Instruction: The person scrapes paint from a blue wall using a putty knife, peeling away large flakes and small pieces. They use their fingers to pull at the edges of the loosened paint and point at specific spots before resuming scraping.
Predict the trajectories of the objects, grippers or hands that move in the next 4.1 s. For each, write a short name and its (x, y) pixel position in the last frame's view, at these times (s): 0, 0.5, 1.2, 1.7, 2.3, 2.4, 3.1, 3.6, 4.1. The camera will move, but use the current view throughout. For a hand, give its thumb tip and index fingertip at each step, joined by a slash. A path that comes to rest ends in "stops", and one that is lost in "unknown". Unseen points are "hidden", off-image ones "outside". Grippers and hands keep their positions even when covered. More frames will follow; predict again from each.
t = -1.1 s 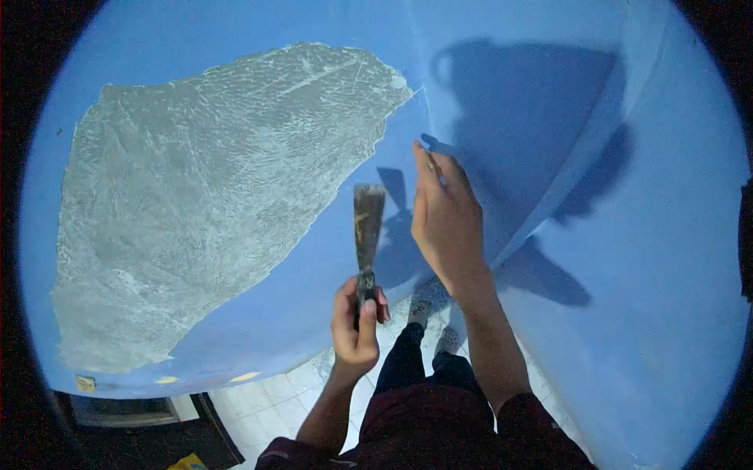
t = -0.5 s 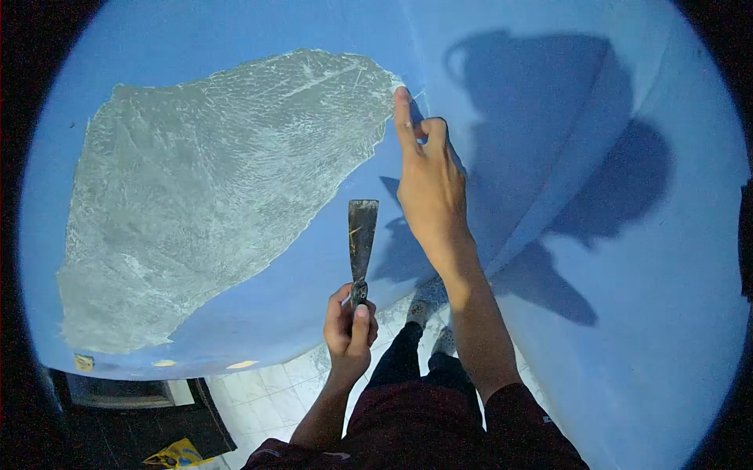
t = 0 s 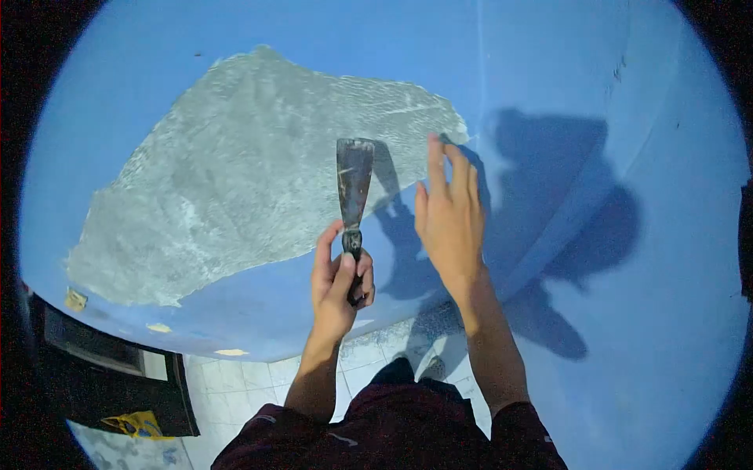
metal putty knife with black handle: (352, 216) (302, 172) (309, 163) (317, 160) (324, 156) (317, 155) (271, 138) (334, 152) (348, 159)
left hand: (352, 253)/(343, 222) (297, 205)/(294, 160) (310, 196)/(304, 158) (321, 197)/(312, 160) (333, 197)/(319, 160) (323, 199)/(314, 158) (242, 172)/(256, 150) (305, 189)/(308, 191) (346, 189)/(359, 196)
right hand: (429, 186)/(439, 135) (318, 153)/(315, 108) (324, 138)/(324, 94) (331, 136)/(329, 91) (336, 138)/(325, 92) (335, 133)/(323, 91) (437, 348)/(442, 339) (453, 390)/(454, 387) (372, 161)/(373, 109)

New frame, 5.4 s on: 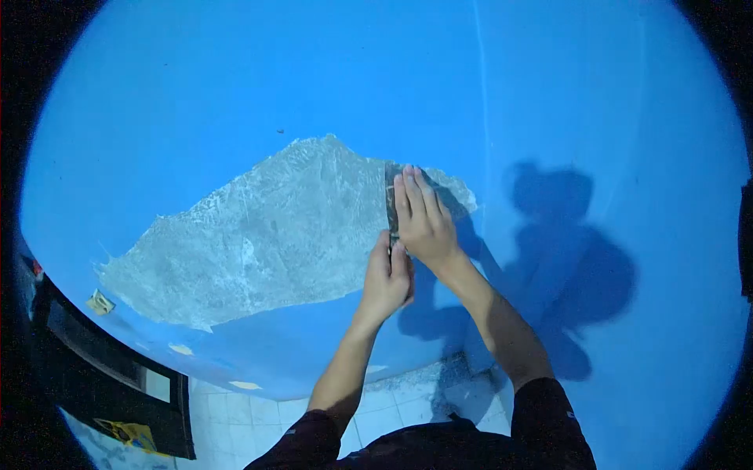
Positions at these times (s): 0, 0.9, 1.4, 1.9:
metal putty knife with black handle: (394, 217) (360, 192) (362, 242) (355, 226)
left hand: (408, 238)/(413, 240) (343, 206)/(327, 217) (351, 266)/(347, 278) (357, 253)/(363, 265)
right hand: (406, 205)/(402, 176) (475, 431)/(478, 431) (442, 368)/(445, 358) (372, 221)/(365, 186)

